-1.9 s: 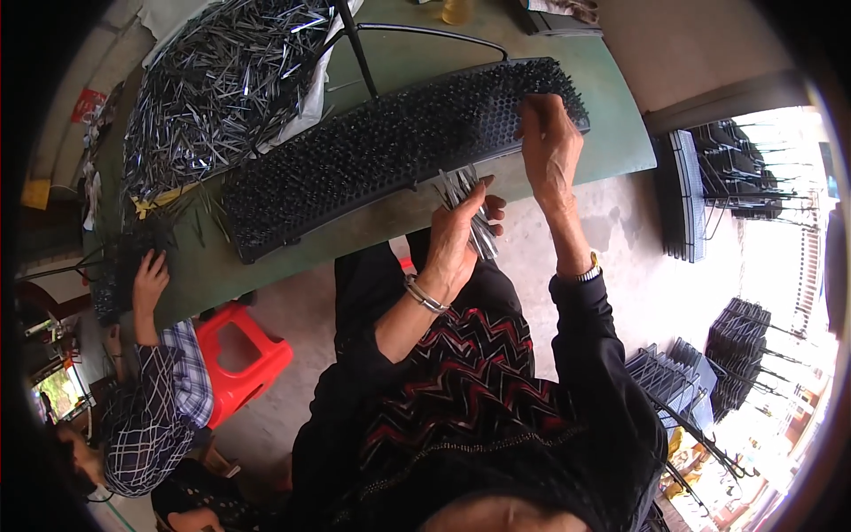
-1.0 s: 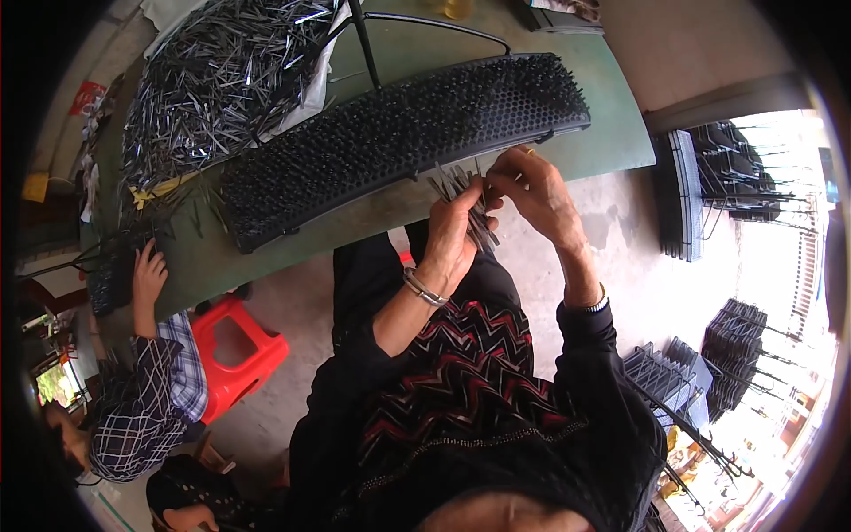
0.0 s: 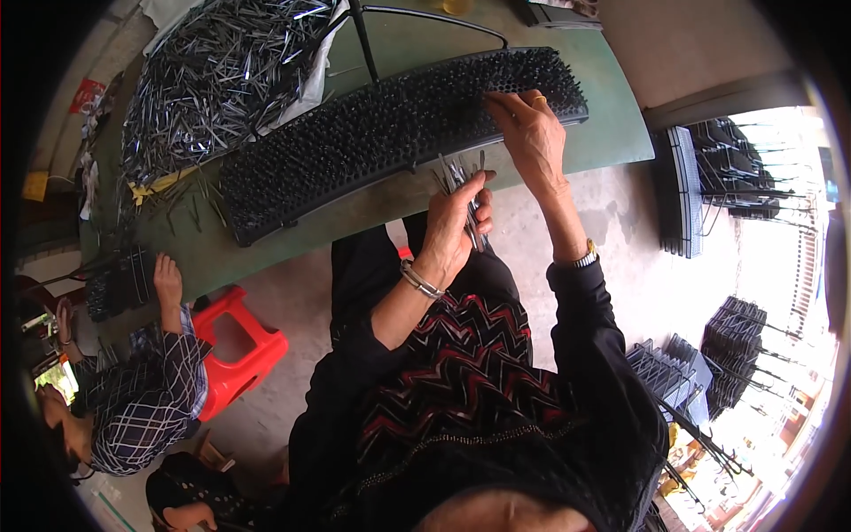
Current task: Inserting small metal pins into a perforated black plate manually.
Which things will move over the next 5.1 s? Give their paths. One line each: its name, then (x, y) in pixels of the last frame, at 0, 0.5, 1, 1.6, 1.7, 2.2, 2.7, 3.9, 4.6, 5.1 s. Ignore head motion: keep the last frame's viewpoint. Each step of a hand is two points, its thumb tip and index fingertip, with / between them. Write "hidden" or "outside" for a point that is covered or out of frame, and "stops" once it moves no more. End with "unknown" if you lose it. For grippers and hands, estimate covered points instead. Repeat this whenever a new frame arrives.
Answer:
left hand: (482, 173)/(493, 178) (484, 171)/(494, 178) (483, 173)/(488, 178) (479, 173)/(491, 174) (481, 173)/(491, 174) (484, 177)/(489, 179) (483, 179)/(487, 180) (493, 178)/(497, 183) (489, 171)/(497, 182) (489, 157)/(496, 165)
right hand: (497, 108)/(497, 99) (523, 103)/(524, 99) (494, 114)/(491, 103) (521, 108)/(522, 105) (513, 102)/(515, 98) (497, 104)/(499, 99) (494, 144)/(493, 136) (501, 160)/(500, 158) (521, 75)/(523, 73) (500, 140)/(501, 138)

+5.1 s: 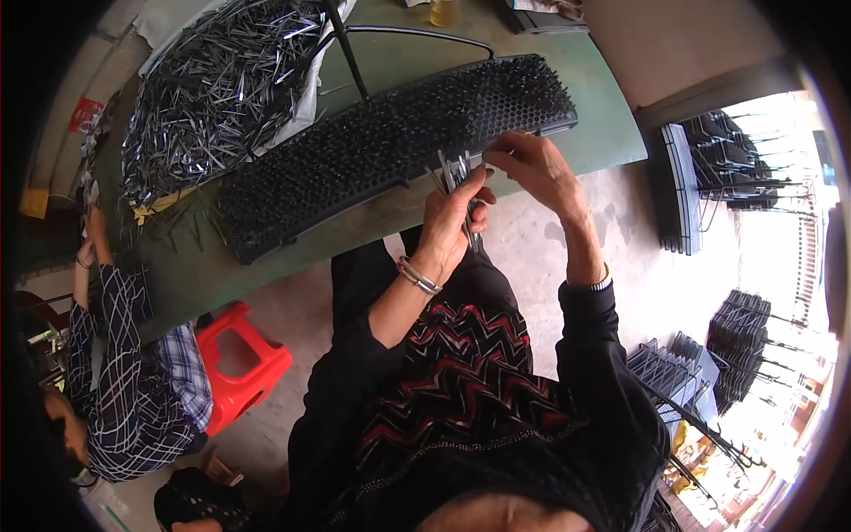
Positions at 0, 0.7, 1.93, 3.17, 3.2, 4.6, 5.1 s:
bundle of metal pins: (461, 197) (468, 189) (476, 187) (483, 187) (483, 187) (480, 191) (490, 192)
left hand: (482, 169)/(490, 176) (482, 155)/(498, 166) (494, 158)/(506, 167) (505, 166)/(514, 168) (506, 166)/(515, 167) (505, 160)/(518, 168) (516, 166)/(528, 174)
right hand: (493, 151)/(494, 149) (503, 92)/(505, 88) (513, 97)/(516, 90) (511, 85)/(515, 78) (514, 88)/(518, 80) (518, 122)/(522, 115) (546, 85)/(547, 82)

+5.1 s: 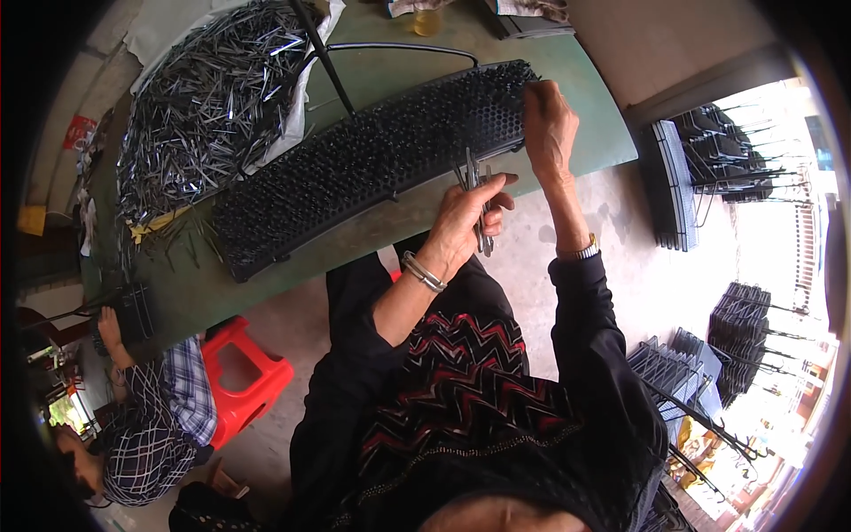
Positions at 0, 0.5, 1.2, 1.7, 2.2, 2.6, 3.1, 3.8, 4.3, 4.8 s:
bundle of metal pins: (477, 201) (480, 203) (487, 205) (478, 203) (482, 207) (486, 208) (487, 207) stops
left hand: (501, 174)/(514, 180) (507, 182)/(520, 190) (514, 181)/(523, 197) (510, 189)/(516, 199) (509, 182)/(516, 196) (513, 182)/(521, 198) stops
right hand: (529, 90)/(530, 87) (504, 107)/(510, 104) (531, 92)/(532, 89) (499, 140)/(500, 135) (530, 117)/(528, 119) (524, 93)/(526, 91) (516, 96)/(517, 94) (504, 118)/(504, 113) (532, 112)/(531, 113) (528, 98)/(530, 94)

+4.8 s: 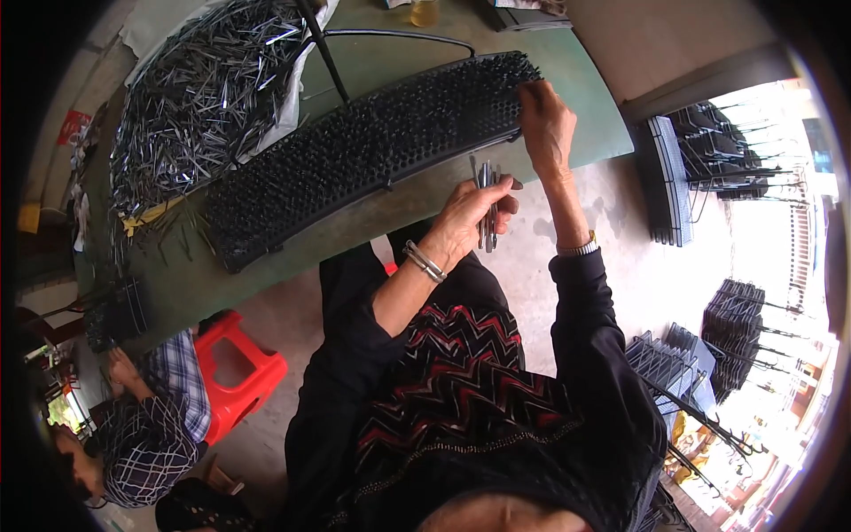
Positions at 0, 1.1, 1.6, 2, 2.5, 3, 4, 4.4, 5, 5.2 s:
bundle of metal pins: (488, 202) (481, 201) (480, 204) (473, 188) (475, 196) (484, 208) stops
left hand: (511, 178)/(517, 189) (513, 188)/(511, 199) (508, 179)/(511, 191) (499, 162)/(504, 170) (499, 170)/(502, 174) (500, 175)/(505, 186) (499, 178)/(508, 189) unknown
right hand: (525, 89)/(527, 85) (492, 133)/(493, 130) (527, 104)/(526, 111) (514, 131)/(516, 140) (519, 141)/(516, 145) (543, 90)/(542, 91) (529, 87)/(528, 87) (532, 85)/(530, 82) (521, 82)/(520, 80) (514, 88)/(515, 83)

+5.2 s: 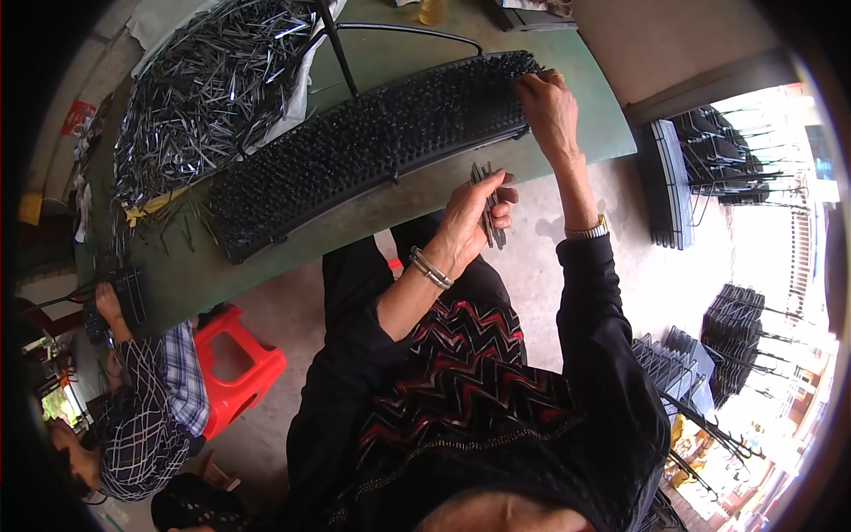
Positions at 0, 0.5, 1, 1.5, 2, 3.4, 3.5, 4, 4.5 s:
bundle of metal pins: (489, 205) (486, 186) (484, 136) (476, 161) (484, 185) (479, 180) (478, 180) (479, 179) (486, 191)
left hand: (500, 170)/(509, 180) (496, 149)/(506, 159) (488, 99)/(501, 109) (492, 147)/(500, 154) (509, 178)/(503, 197) (505, 168)/(510, 179) (505, 169)/(508, 181) (504, 171)/(504, 191) (504, 176)/(513, 192)
right hand: (517, 86)/(517, 81) (521, 90)/(524, 85) (561, 138)/(506, 116) (519, 151)/(485, 143) (512, 158)/(504, 163) (520, 163)/(514, 168) (523, 161)/(515, 166) (520, 163)/(514, 168) (560, 101)/(557, 97)

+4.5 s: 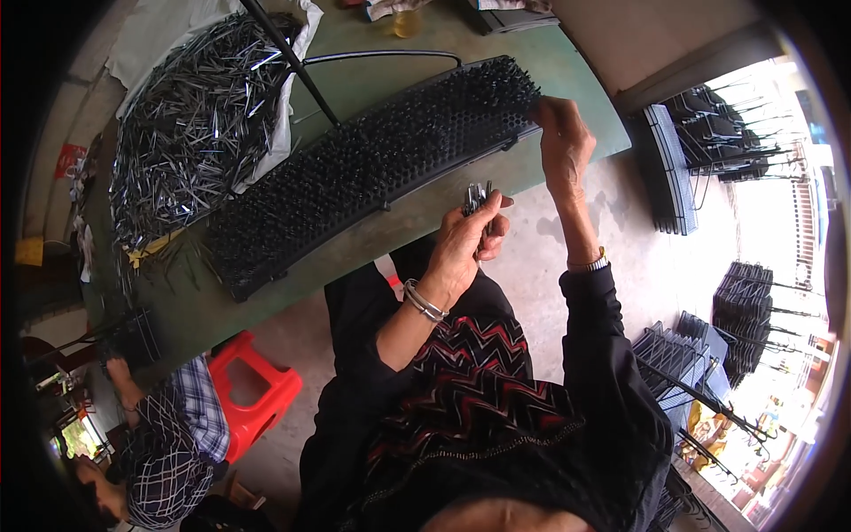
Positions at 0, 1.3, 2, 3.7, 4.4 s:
bundle of metal pins: (479, 209) (475, 220) (463, 215) (471, 223) (462, 217)
left hand: (495, 193)/(506, 207) (486, 198)/(497, 209) (478, 193)/(487, 200) (489, 204)/(493, 208) (474, 195)/(485, 200)
right hand: (547, 106)/(544, 102) (524, 108)/(525, 98) (545, 146)/(542, 145) (501, 196)/(498, 201) (543, 115)/(542, 116)

